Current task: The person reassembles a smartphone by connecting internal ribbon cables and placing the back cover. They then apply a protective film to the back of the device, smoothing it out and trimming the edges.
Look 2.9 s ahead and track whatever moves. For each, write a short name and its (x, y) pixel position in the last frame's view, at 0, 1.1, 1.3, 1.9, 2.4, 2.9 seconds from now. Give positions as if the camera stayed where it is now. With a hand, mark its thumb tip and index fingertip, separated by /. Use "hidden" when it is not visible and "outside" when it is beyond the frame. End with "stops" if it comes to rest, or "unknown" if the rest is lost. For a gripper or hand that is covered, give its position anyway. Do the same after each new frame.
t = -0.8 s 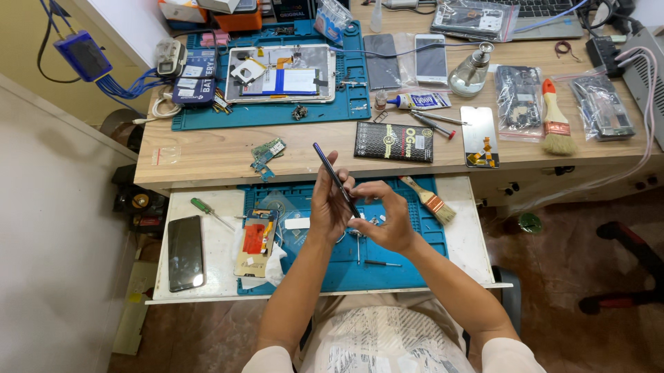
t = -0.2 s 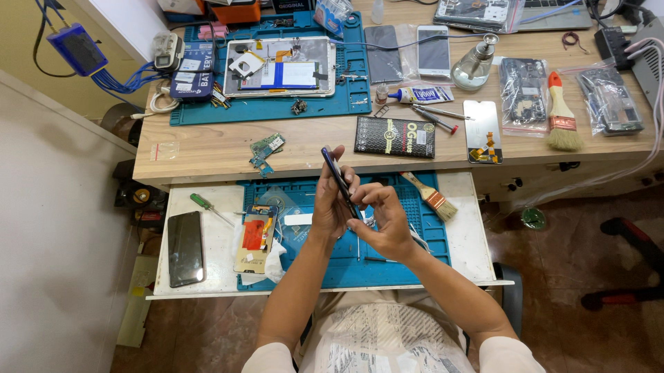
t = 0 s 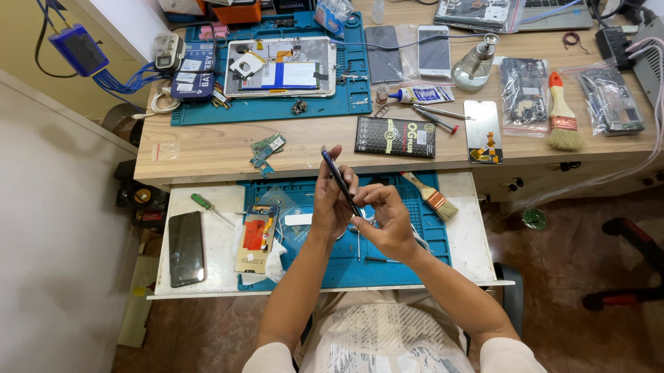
left hand: (335, 181)/(337, 148) (343, 182)/(334, 149) (345, 182)/(336, 149) (343, 180)/(328, 151) (340, 178)/(325, 152) (356, 185)/(330, 149)
right hand: (350, 220)/(368, 203) (364, 200)/(359, 200) (366, 198)/(363, 204) (369, 196)/(368, 209) (369, 201)/(369, 173) (370, 203)/(373, 173)

